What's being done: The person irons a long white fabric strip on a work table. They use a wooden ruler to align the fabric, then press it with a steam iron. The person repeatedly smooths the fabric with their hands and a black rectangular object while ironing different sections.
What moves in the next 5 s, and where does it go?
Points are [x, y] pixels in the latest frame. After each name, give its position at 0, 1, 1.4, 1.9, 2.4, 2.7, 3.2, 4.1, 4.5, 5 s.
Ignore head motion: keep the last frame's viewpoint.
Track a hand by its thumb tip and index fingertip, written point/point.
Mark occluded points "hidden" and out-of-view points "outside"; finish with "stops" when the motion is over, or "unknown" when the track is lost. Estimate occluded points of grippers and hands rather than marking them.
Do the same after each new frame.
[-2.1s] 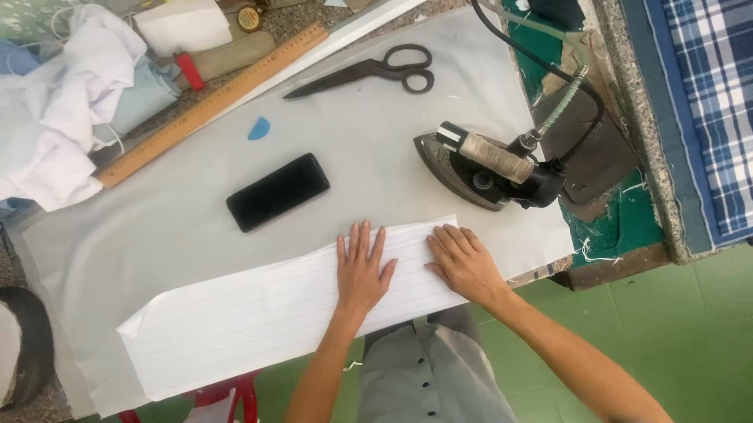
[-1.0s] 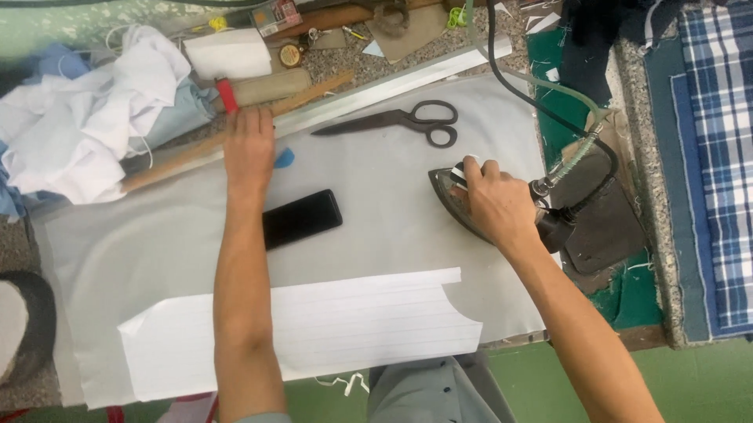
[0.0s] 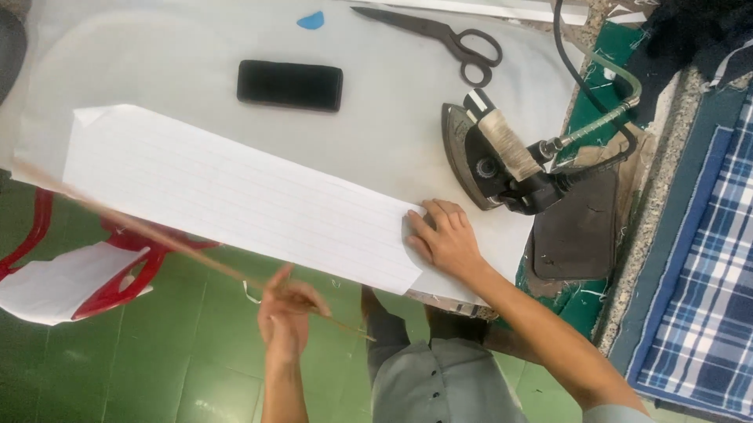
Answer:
wooden ruler: [206, 258] [343, 307] [349, 310] [351, 309] [349, 308] [247, 278] [185, 94] [184, 39] stops
left hand: [272, 315]/[290, 267] [356, 312]/[346, 289] [358, 311]/[351, 293] [361, 312]/[354, 293] [360, 311]/[354, 294] [269, 298]/[246, 284] [163, 91]/[165, 89] [343, 197]/[347, 187] [367, 203]/[371, 183] [387, 225]/[387, 197]
right hand: [409, 238]/[413, 214] [406, 233]/[409, 209] [406, 235]/[407, 210] [407, 234]/[407, 211] [407, 235]/[407, 210] [408, 234]/[410, 208] [407, 225]/[415, 203] [413, 213]/[413, 208] [414, 212]/[414, 200] [412, 221]/[417, 205]

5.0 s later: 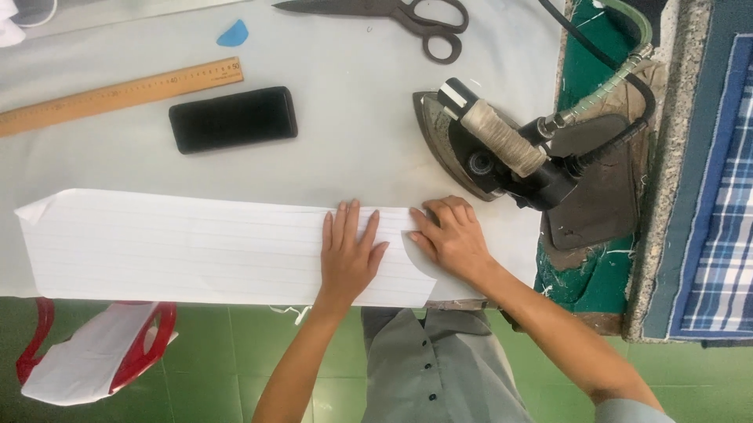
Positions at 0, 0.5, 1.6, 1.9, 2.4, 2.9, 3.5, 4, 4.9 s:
left hand: [387, 243]/[378, 213] [391, 244]/[383, 209] [358, 219]/[354, 202] [357, 219]/[345, 211] [342, 247]/[341, 231] [407, 275]/[391, 237] [407, 268]/[389, 229] [395, 264]/[387, 230] [404, 269]/[387, 233]
right hand: [412, 233]/[413, 213] [429, 229]/[426, 216] [413, 209]/[409, 205] [396, 223]/[398, 206] [409, 248]/[407, 250] [415, 248]/[410, 246] [418, 244]/[410, 242] [392, 281]/[389, 241] [418, 262]/[405, 240]

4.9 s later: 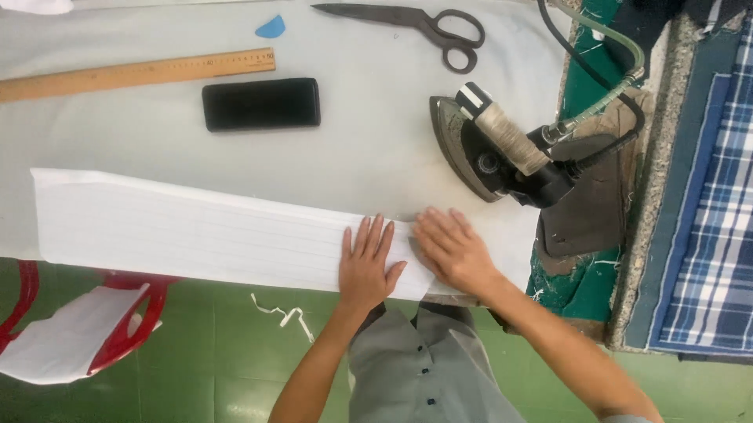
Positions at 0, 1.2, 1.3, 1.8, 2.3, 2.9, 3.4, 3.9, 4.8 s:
steam iron: [499, 150] [488, 249] [483, 253] [474, 249] [474, 242] [513, 246] [466, 288] [425, 309] [374, 246]
black rectangular block: [261, 105] [261, 105] [261, 105] [261, 105] [261, 105] [261, 105] [261, 105] [261, 105] [244, 112]
left hand: [407, 260]/[393, 224] [409, 256]/[396, 223] [404, 254]/[396, 222] [398, 251]/[396, 219] [381, 257]/[368, 225] [398, 261]/[389, 235] [387, 229]/[396, 204] [395, 223]/[428, 192] [269, 140]/[256, 95]
right hand: [421, 253]/[412, 230] [462, 266]/[468, 231] [456, 272]/[460, 237] [444, 268]/[447, 235] [441, 259]/[448, 231] [481, 257]/[496, 228] [424, 301]/[452, 269] [384, 309]/[414, 286] [399, 309]/[364, 268]

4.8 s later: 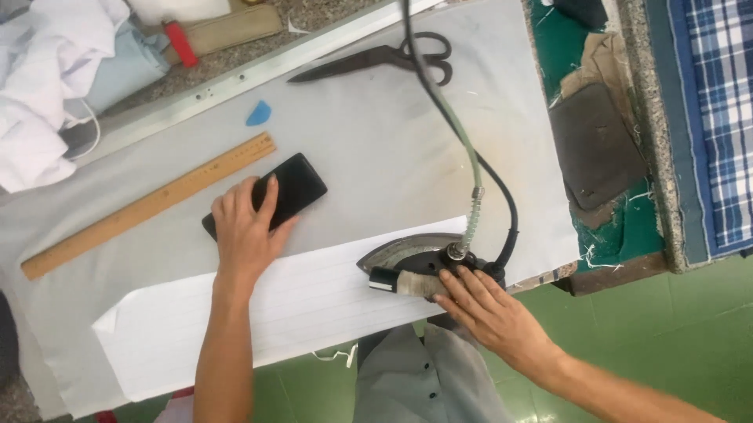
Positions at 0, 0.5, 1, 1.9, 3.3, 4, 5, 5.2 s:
steam iron: [429, 269] [428, 264] [476, 246] [537, 178] [515, 154] stops
black rectangular block: [267, 199] [276, 305] [352, 274] [391, 127] stops
left hand: [297, 213]/[274, 180] [301, 315]/[293, 283] [370, 290]/[368, 252] [414, 146]/[405, 110] [419, 233]/[416, 217] [456, 264]/[437, 236] stops
right hand: [477, 317]/[436, 295] [393, 297]/[396, 261] [446, 271]/[463, 252] [521, 183]/[532, 152] [453, 225]/[454, 225] [464, 244]/[460, 244] [496, 187]/[490, 184] [496, 152]/[501, 118]

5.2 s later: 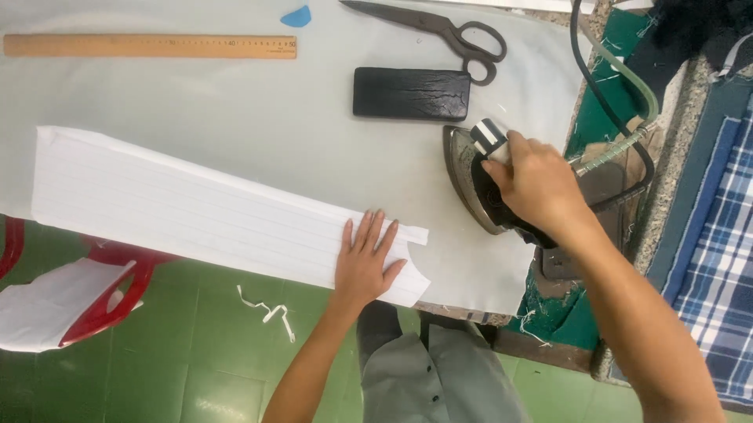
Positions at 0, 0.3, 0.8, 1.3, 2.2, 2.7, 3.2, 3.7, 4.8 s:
steam iron: [508, 186] [497, 219] [480, 260] [479, 257] [458, 243] [487, 254] [471, 247] [458, 239] [447, 231]
left hand: [405, 259]/[398, 222] [406, 258]/[398, 222] [397, 250]/[398, 220] [379, 243]/[373, 208] [358, 236]/[345, 203] [404, 268]/[392, 229] [398, 263]/[389, 228] [360, 237]/[343, 201] [367, 241]/[356, 203]
right hand: [490, 168]/[512, 141] [479, 226]/[495, 192] [458, 278]/[458, 244] [457, 272]/[459, 240] [437, 261]/[437, 229] [462, 273]/[466, 241] [446, 266]/[447, 235] [434, 257]/[434, 228] [423, 250]/[421, 219]

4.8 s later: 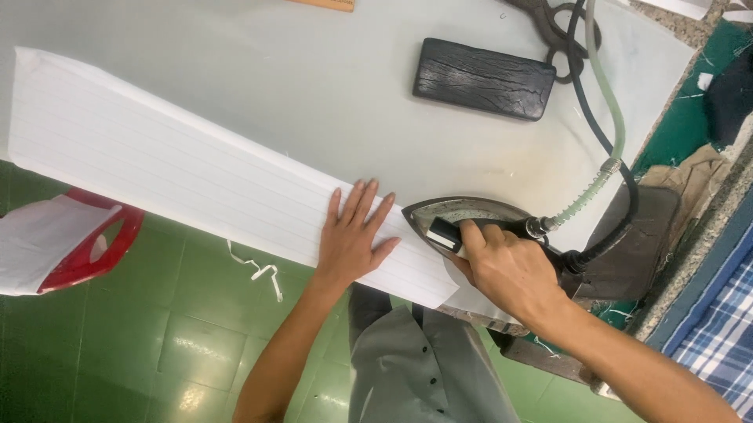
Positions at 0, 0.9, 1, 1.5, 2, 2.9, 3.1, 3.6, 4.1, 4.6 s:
steam iron: [487, 240] [479, 235] [474, 231] [451, 221] [452, 220] [415, 204] [415, 202] [402, 196] [373, 187] [374, 196]
black rectangular block: [484, 79] [484, 79] [484, 79] [484, 79] [484, 79] [484, 79] [484, 79] [484, 79] [484, 79] [492, 115]
left hand: [400, 238]/[394, 196] [374, 225]/[363, 182] [374, 225]/[364, 182] [345, 209]/[331, 165] [343, 209]/[330, 166] [320, 199]/[305, 156] [319, 196]/[304, 153] [318, 195]/[304, 155] [242, 157]/[223, 121] [273, 179]/[243, 146]
right hand: [464, 261]/[468, 229] [456, 254]/[459, 221] [449, 249]/[454, 217] [419, 235]/[428, 209] [419, 235]/[428, 209] [365, 220]/[384, 190] [363, 220]/[384, 190] [351, 207]/[373, 186] [315, 210]/[332, 167] [475, 160]/[499, 122]

